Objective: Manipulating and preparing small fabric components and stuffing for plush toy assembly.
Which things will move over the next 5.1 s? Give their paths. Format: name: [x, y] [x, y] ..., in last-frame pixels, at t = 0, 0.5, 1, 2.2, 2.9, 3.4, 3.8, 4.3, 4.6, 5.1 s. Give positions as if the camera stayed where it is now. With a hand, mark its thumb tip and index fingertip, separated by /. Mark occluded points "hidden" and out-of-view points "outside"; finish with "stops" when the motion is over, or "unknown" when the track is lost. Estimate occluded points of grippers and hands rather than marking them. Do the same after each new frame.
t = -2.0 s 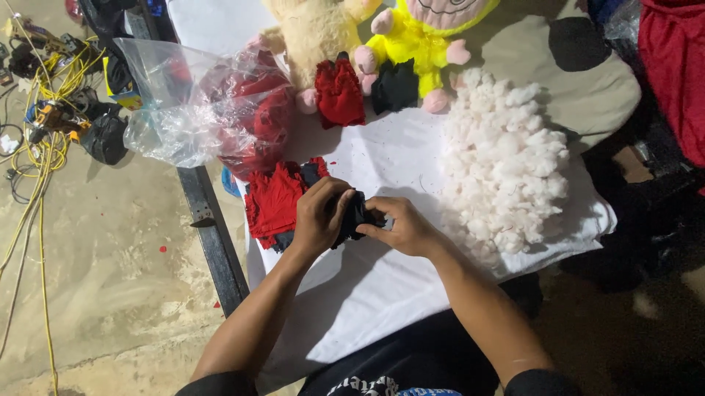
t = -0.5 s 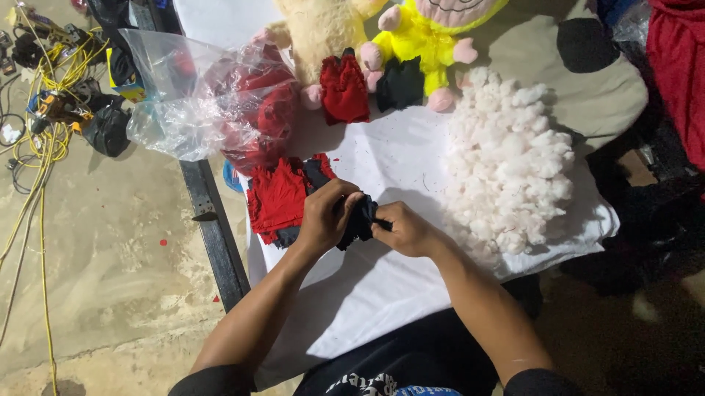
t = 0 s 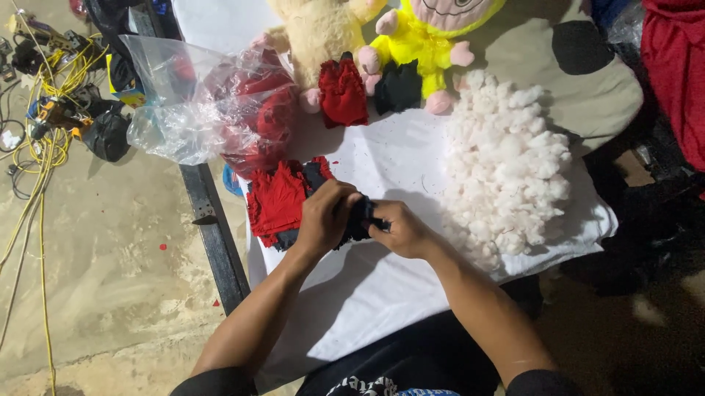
small dark navy fabric pouch: [359, 217] [357, 191] [356, 180] [355, 184] [327, 177] [339, 175] [350, 176] [366, 184] [363, 184] [370, 189]
small white stuffing tuft: hidden hidden hidden hidden [399, 176] [390, 187] [366, 197] [384, 195] [370, 200] [374, 204]
left hand: [357, 194]/[358, 200] [353, 187]/[339, 163] [373, 206]/[354, 201] [347, 199]/[350, 186] [333, 186]/[327, 170] [342, 189]/[339, 175] [351, 190]/[351, 187] [372, 204]/[371, 203] [363, 197]/[360, 194] [369, 202]/[368, 200]
right hand: [365, 221]/[372, 230] [374, 207]/[369, 196] [366, 218]/[363, 207] [440, 211]/[443, 187] [411, 177]/[398, 169] [387, 193]/[383, 181] [368, 199]/[368, 190] [374, 192]/[383, 189] [376, 194]/[371, 193] [374, 197]/[380, 185]

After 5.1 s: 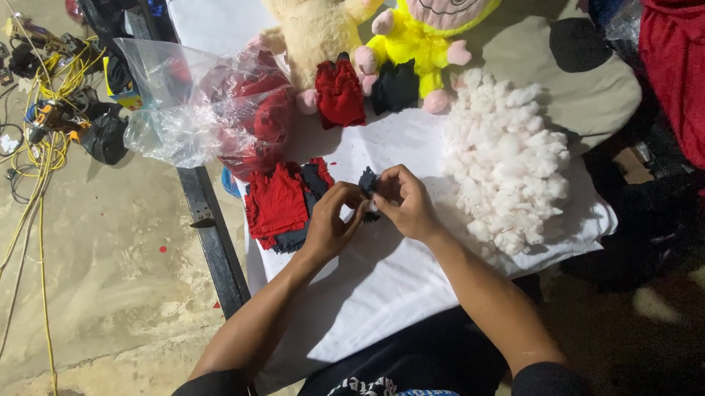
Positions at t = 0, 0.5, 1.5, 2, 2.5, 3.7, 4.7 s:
small dark navy fabric pouch: [368, 189] [359, 182] [351, 204] [354, 219] [358, 217] [363, 194] [362, 187]
small white stuffing tuft: [372, 205] [360, 197] hidden hidden hidden hidden hidden
left hand: [367, 203]/[366, 201] [354, 193]/[353, 192] [347, 190]/[345, 184] [349, 196]/[350, 192] [352, 197]/[353, 197] [357, 196]/[361, 177] [357, 200]/[357, 171]
right hand: [372, 197]/[379, 185] [361, 209]/[366, 200] [367, 204]/[359, 201] [357, 223]/[362, 210] [361, 228]/[373, 229] [361, 214]/[372, 222] [368, 207]/[374, 218]

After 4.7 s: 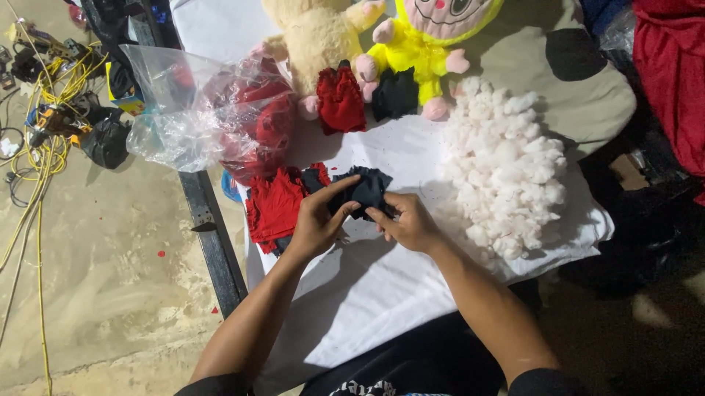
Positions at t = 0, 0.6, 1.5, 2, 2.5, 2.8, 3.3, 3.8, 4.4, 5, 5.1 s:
small dark navy fabric pouch: [362, 191] [362, 188] [361, 191] [357, 187] [353, 190] [352, 189] [354, 199] [377, 222] [368, 198] stops
left hand: [358, 204]/[358, 175] [355, 202]/[353, 174] [358, 205]/[358, 174] [350, 199]/[352, 168] [349, 195]/[337, 187] [355, 203]/[342, 192] [339, 201]/[338, 182] [369, 252]/[381, 202] [357, 208]/[358, 203] [363, 208]/[357, 207] [364, 210]/[357, 207]
right hand: [369, 211]/[374, 223] [374, 202]/[370, 196] [379, 206]/[367, 192] [376, 198]/[371, 192] [371, 201]/[369, 191] [362, 219]/[365, 197] [412, 209]/[402, 194] [440, 214]/[425, 212] [380, 210]/[384, 219] [374, 208]/[374, 212] [369, 211]/[373, 210]

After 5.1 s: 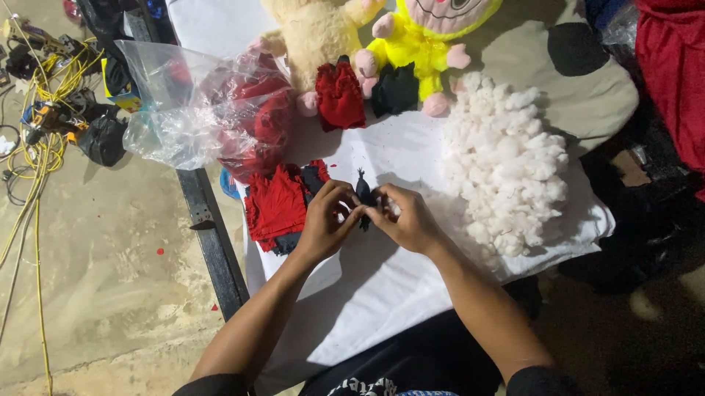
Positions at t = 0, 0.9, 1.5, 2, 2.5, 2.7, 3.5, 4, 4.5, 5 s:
small white stuffing tuft: [392, 206] [391, 207] [397, 203] [401, 206] [405, 206] [404, 195] [393, 205] [394, 205] [386, 200] [378, 194]
left hand: [364, 207]/[356, 204] [361, 212]/[357, 207] [355, 204]/[358, 187] [353, 207]/[362, 198] [355, 204]/[352, 175] [353, 200]/[349, 176] [353, 201]/[356, 184] [375, 212]/[358, 202] [368, 206]/[360, 206] [354, 199]/[348, 194]
right hand: [369, 208]/[372, 207] [368, 203]/[372, 207] [383, 199]/[377, 200] [369, 205]/[385, 209] [374, 204]/[377, 200] [399, 200]/[393, 185] [373, 204]/[374, 202] [373, 201]/[372, 203] [372, 208]/[371, 204] [378, 201]/[377, 197]

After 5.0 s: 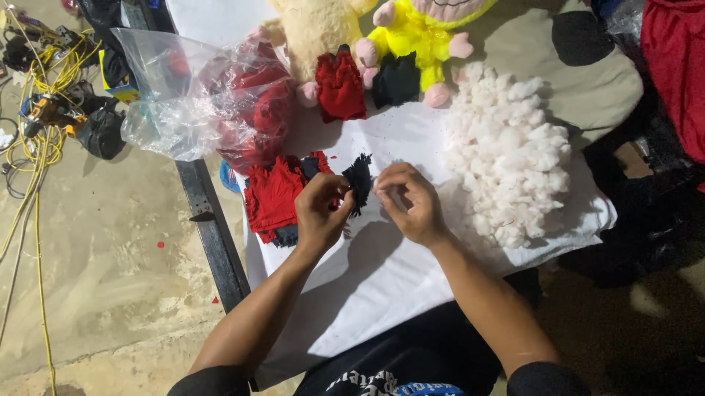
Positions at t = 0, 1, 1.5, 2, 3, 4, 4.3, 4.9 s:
small dark navy fabric pouch: [356, 183] [367, 183] [367, 184] [364, 183] [363, 200] [370, 190] stops
left hand: [353, 191]/[348, 186] [366, 198]/[367, 188] [363, 198]/[364, 192] [376, 206]/[376, 192] [360, 194]/[359, 191] [365, 198]/[360, 175] [366, 198]/[362, 169] [367, 200]/[360, 168]
right hand: [378, 193]/[377, 189] [374, 192]/[379, 193] [367, 197]/[371, 195] [381, 191]/[378, 173] [364, 214]/[374, 213] [369, 207]/[377, 219] [374, 202]/[379, 211] [374, 209]/[384, 226]

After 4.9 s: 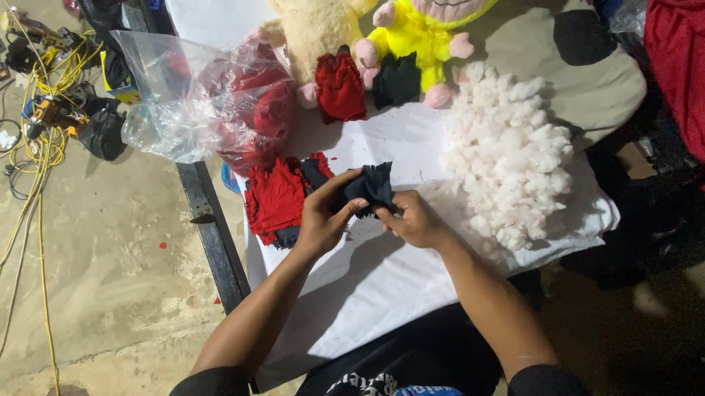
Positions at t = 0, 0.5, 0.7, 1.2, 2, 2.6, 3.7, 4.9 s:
small dark navy fabric pouch: [369, 188] [364, 183] [365, 184] [357, 176] [354, 177] [357, 177] [363, 181] [375, 186]
small white stuffing tuft: hidden hidden hidden hidden hidden [413, 170] [389, 181] [380, 203]
left hand: [368, 201]/[361, 170] [363, 193]/[354, 161] [361, 194]/[350, 165] [345, 184]/[339, 160] [342, 189]/[338, 160] [344, 189]/[340, 160] [358, 191]/[352, 157] [376, 208]/[374, 200]
right hand: [375, 210]/[385, 228] [372, 203]/[383, 218] [374, 202]/[381, 220] [438, 164]/[431, 159] [440, 194]/[431, 176] [412, 176]/[414, 165] [385, 196]/[394, 181] [381, 205]/[383, 195]

